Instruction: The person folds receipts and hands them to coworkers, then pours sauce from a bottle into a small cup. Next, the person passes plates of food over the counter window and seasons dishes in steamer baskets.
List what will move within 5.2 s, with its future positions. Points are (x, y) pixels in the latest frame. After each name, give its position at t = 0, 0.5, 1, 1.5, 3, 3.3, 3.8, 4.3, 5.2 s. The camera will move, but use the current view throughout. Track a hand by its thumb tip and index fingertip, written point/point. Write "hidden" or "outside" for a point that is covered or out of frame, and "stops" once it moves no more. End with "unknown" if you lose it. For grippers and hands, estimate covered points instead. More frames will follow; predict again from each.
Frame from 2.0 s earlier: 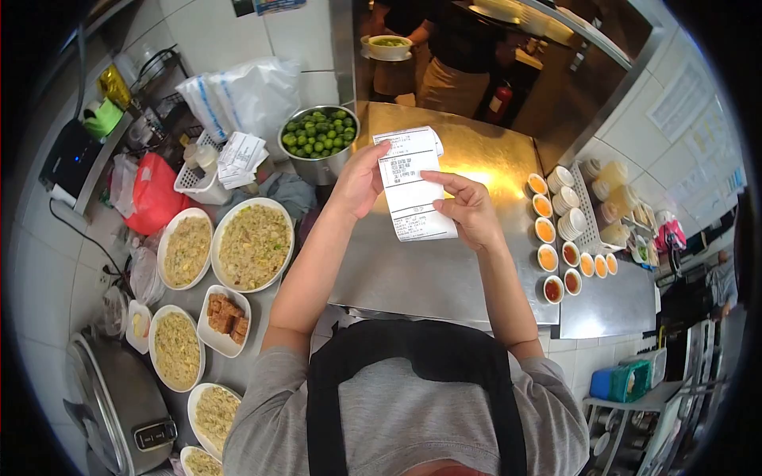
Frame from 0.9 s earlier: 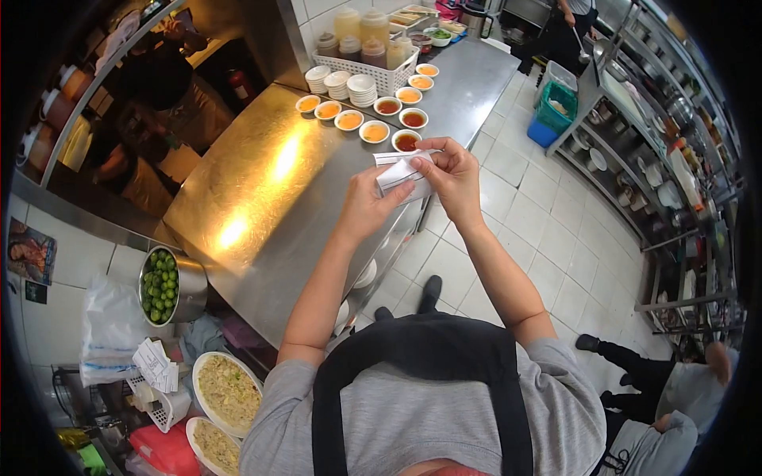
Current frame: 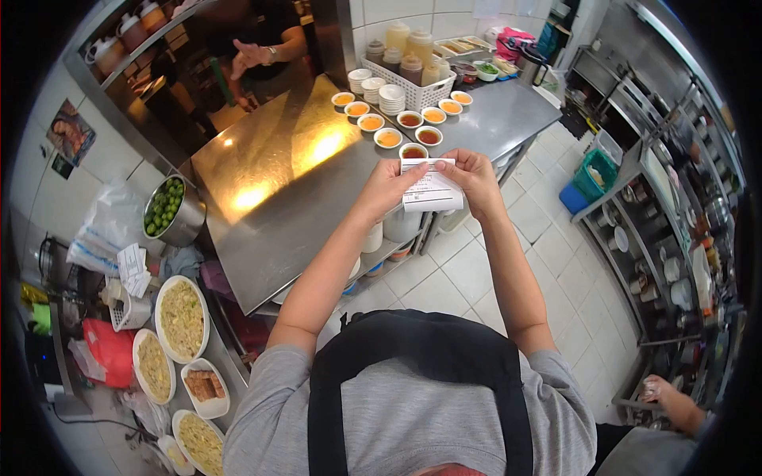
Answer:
small curled receipt: hidden hidden (352, 198) (353, 204) hidden hidden hidden (302, 161) (312, 179)
printed receipt, square piece: (431, 186) (385, 185) (354, 167) (348, 174) (328, 195) (324, 194) (327, 189) (329, 186) (345, 199)
left hand: (427, 163)/(432, 170) (376, 163)/(384, 170) (337, 178)/(349, 177) (343, 208)/(348, 188) (318, 185)/(325, 185) (308, 172)/(312, 172) (314, 167)/(317, 168) (317, 170)/(319, 169) (320, 191)/(322, 190)
right hand: (437, 159)/(436, 159) (383, 160)/(383, 158) (353, 141)/(352, 143) (347, 146)/(347, 146) (322, 174)/(325, 167) (319, 168)/(325, 166) (322, 160)/(324, 157) (341, 165)/(340, 162) (350, 172)/(353, 171)

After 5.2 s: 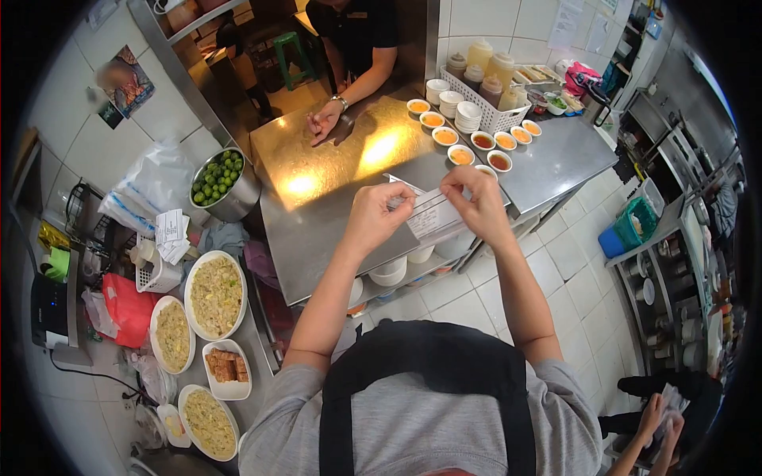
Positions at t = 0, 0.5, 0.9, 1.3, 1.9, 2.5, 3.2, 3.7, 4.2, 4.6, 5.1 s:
small curled receipt: (402, 187) (410, 193) (405, 189) (394, 173) hidden hidden hidden (435, 238) (373, 98) (576, 152) (639, 188)
printed receipt, longer piece: hidden hidden hidden hidden (431, 236) (424, 245) (429, 238) (418, 251) (386, 141) (348, 154) (631, 193)
printed receipt, square piece: (435, 215) (435, 219) (436, 207) (442, 222) (463, 230) (461, 239) (491, 232) (506, 195) (715, 225) (676, 305) (664, 181)
left hand: (409, 201)/(411, 201) (424, 198)/(420, 199) (422, 197)/(422, 199) (407, 188)/(408, 181) (437, 201)/(432, 208) (440, 217)/(436, 229) (447, 214)/(441, 221) (442, 209)/(427, 221) (345, 107)/(358, 106) (329, 159)/(336, 155) (644, 182)/(639, 185)
right hand: (446, 190)/(448, 189) (449, 193)/(450, 189) (451, 188)/(456, 188) (440, 197)/(445, 199) (441, 196)/(442, 200) (443, 213)/(445, 215) (479, 215)/(488, 216) (521, 184)/(514, 179) (703, 232)/(706, 221) (671, 307)/(670, 304) (669, 191)/(667, 185)

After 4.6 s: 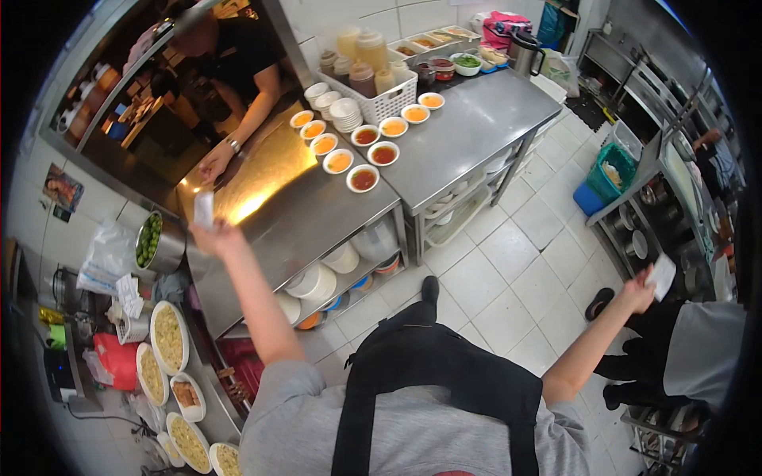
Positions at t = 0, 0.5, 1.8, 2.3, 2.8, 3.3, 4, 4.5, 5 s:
small curled receipt: (387, 130) (576, 137) (663, 101) (667, 87) (684, 107) (703, 167) (688, 108) (655, 80) (640, 77)
printed receipt, longer piece: (204, 209) (585, 127) (674, 100) (670, 82) (680, 96) (694, 157) (706, 128) hidden hidden
printed receipt, square piece: (661, 276) (612, 119) hidden hidden hidden hidden hidden hidden hidden
left hand: (186, 222)/(196, 213) (581, 126)/(576, 132) (660, 97)/(660, 96) (665, 85)/(666, 82) (681, 102)/(684, 103) (702, 162)/(706, 168) (687, 110)/(688, 104) (654, 81)/(654, 76) (639, 76)/(637, 71)
right hand: (653, 280)/(653, 274) (622, 130)/(618, 123) unknown

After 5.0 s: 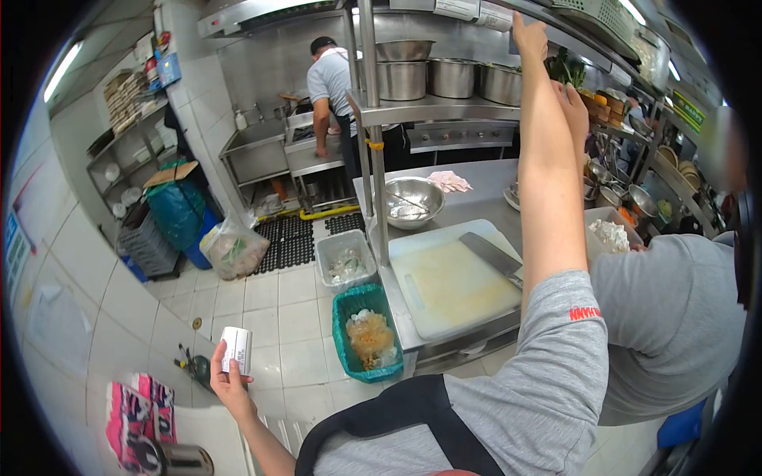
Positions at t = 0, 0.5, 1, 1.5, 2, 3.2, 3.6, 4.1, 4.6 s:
small curled receipt: (236, 350) outside hidden hidden hidden hidden hidden hidden hidden
printed receipt, longer piece: (495, 17) (541, 35) hidden hidden hidden hidden hidden hidden hidden
left hand: (231, 356)/(223, 340) outside unknown
right hand: (516, 12)/(535, 25) (342, 187)/(349, 156) outside unknown

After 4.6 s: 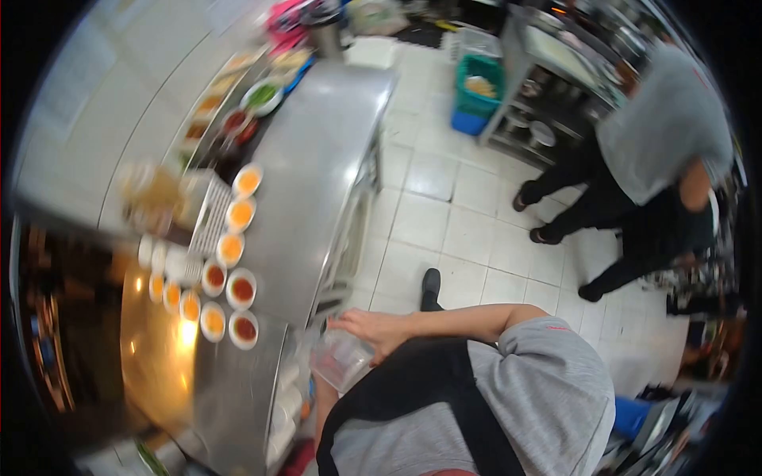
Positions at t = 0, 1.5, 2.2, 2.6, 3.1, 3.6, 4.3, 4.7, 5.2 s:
small curled receipt: hidden (546, 77) (644, 144) (673, 237) (659, 338) (530, 452) outside outside outside
clear plastic container: (341, 358) (573, 57) (584, 67) (584, 67) hidden hidden hidden hidden hidden
white paper tub: (266, 452) (266, 452) (266, 452) (266, 452) (266, 452) (266, 452) (266, 452) (275, 473) outside
left hand: (312, 347)/(329, 332) (541, 67)/(545, 74) (644, 125)/(647, 143) (681, 220)/(677, 241) (674, 328)/(663, 344) (557, 460)/(528, 463) outside outside outside/(285, 459)
right hand: (372, 358)/(335, 322) (574, 50)/(575, 45) (602, 251)/(605, 256) (600, 296)/(601, 303) (547, 332)/(543, 343) (400, 391)/(391, 398) (278, 462)/(259, 473) (285, 475)/outside outside

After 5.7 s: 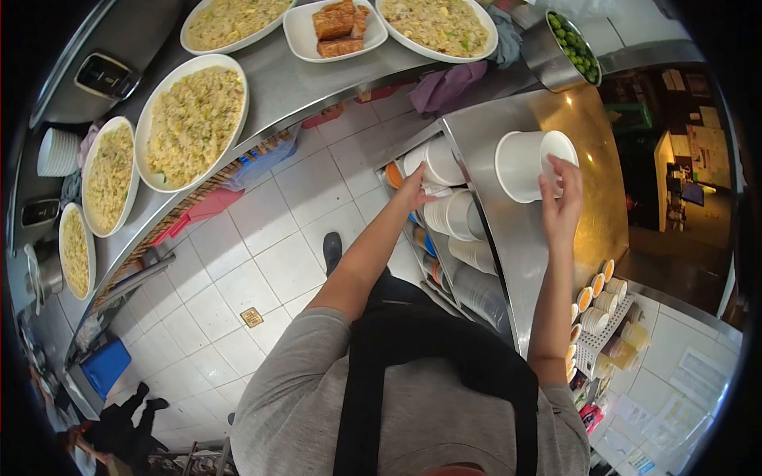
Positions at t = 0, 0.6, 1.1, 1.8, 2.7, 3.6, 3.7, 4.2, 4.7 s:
small curled receipt: (437, 190) (438, 213) (439, 232) hidden (164, 472) (132, 473) (130, 473) (125, 475) outside
white paper tub: (535, 165) (533, 167) (533, 167) (219, 352) (123, 418) (109, 443) (108, 444) (109, 454) (122, 470)
white paper tub: (466, 215) (458, 225) (595, 180) (250, 292) (133, 410) (121, 437) (120, 438) (120, 449) (131, 463)
left hand: (422, 154)/(428, 167) (429, 198)/(434, 221) (450, 207)/(444, 216) (241, 349)/(253, 317) outside/(161, 473) (135, 474)/outside (134, 475)/(131, 475) outside outside
right hand: (543, 176)/(551, 165) (444, 242)/(445, 241) (594, 201)/(600, 201) (296, 337)/(287, 339) (123, 407)/(120, 402) (106, 431)/(106, 431) (105, 433)/(105, 432) (104, 442)/(106, 444) (118, 461)/(121, 462)

